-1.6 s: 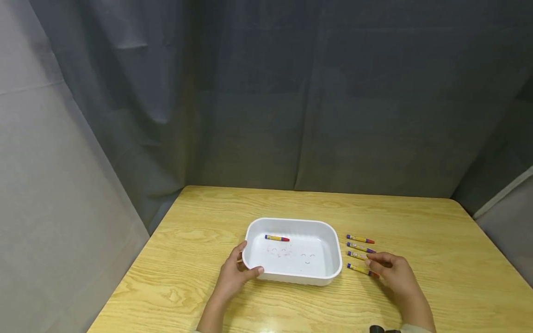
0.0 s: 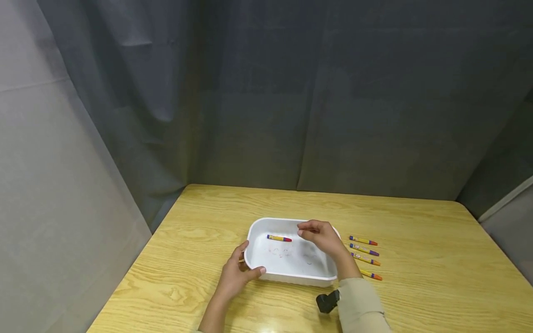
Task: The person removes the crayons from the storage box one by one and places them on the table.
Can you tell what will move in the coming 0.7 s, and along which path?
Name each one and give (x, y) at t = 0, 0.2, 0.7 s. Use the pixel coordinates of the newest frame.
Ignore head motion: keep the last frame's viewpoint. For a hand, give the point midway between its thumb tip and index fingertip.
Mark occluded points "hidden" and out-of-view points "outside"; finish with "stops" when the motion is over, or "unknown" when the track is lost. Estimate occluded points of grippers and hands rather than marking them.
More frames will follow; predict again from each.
right hand: (305, 228) (300, 229) (293, 233)

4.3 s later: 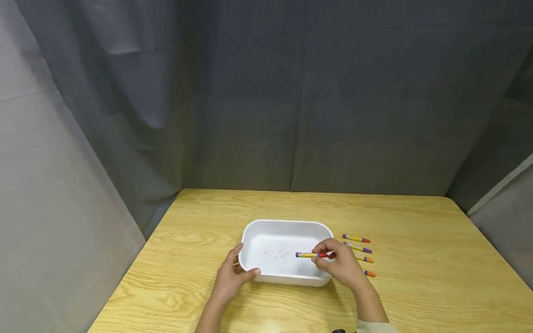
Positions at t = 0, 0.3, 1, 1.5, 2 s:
red crayon with yellow wrapper: (311, 254) (325, 256) (355, 268) (363, 280) (358, 283)
right hand: (320, 255) (332, 256) (360, 266) (368, 277) (366, 281)

